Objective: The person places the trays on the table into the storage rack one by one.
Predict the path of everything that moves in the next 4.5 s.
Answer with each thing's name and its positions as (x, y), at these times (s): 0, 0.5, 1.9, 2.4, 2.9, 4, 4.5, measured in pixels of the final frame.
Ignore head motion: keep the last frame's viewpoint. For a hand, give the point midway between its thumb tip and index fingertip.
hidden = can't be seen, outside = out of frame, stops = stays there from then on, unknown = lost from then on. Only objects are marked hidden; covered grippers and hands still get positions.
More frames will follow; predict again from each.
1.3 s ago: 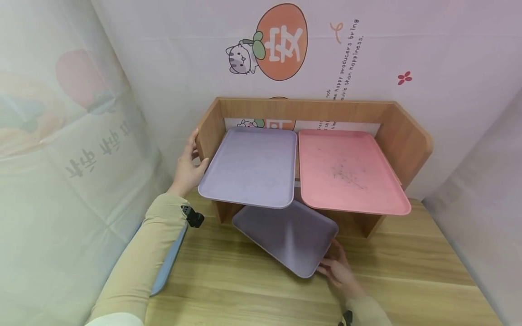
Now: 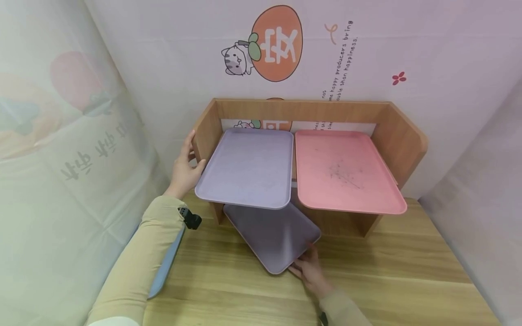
dark purple tray: (272, 231) (271, 231) (263, 236) (257, 233) (251, 227) stops
right hand: (306, 252) (325, 240) (313, 257) (307, 253) (298, 248) (351, 250) unknown

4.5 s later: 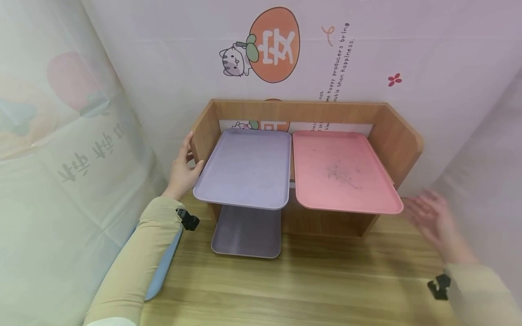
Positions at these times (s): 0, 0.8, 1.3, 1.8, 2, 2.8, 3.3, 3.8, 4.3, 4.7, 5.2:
blue tray: (163, 266) (163, 266) (163, 266) (151, 257) (151, 258) (160, 253) (175, 250) (179, 250) (178, 253) (181, 254) (174, 255)
left hand: (203, 146) (203, 147) (174, 178) (152, 242) (152, 255) (166, 258) (182, 255) (179, 256) (167, 261) (166, 259) (154, 257)

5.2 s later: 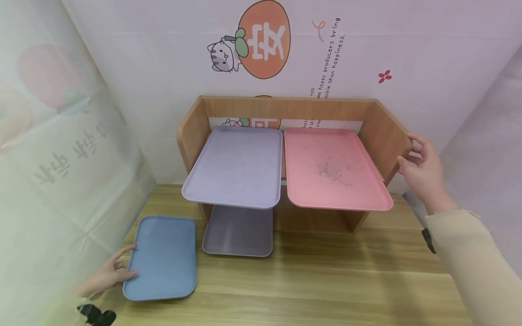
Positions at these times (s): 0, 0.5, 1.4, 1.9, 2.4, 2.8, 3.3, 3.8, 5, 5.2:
blue tray: (162, 257) (167, 263) (265, 253) (311, 257) (316, 257) (315, 257) (315, 257) (316, 258) (316, 230) (316, 229)
left hand: (141, 260) (141, 266) (243, 252) (290, 257) (297, 261) (295, 263) (296, 266) (312, 289) (310, 258) (311, 256)

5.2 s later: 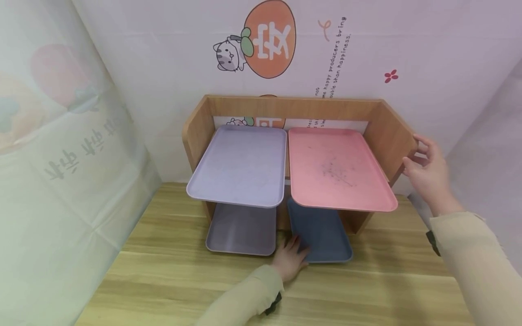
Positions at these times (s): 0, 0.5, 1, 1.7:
left hand: (314, 256) (313, 291) (312, 281) unknown

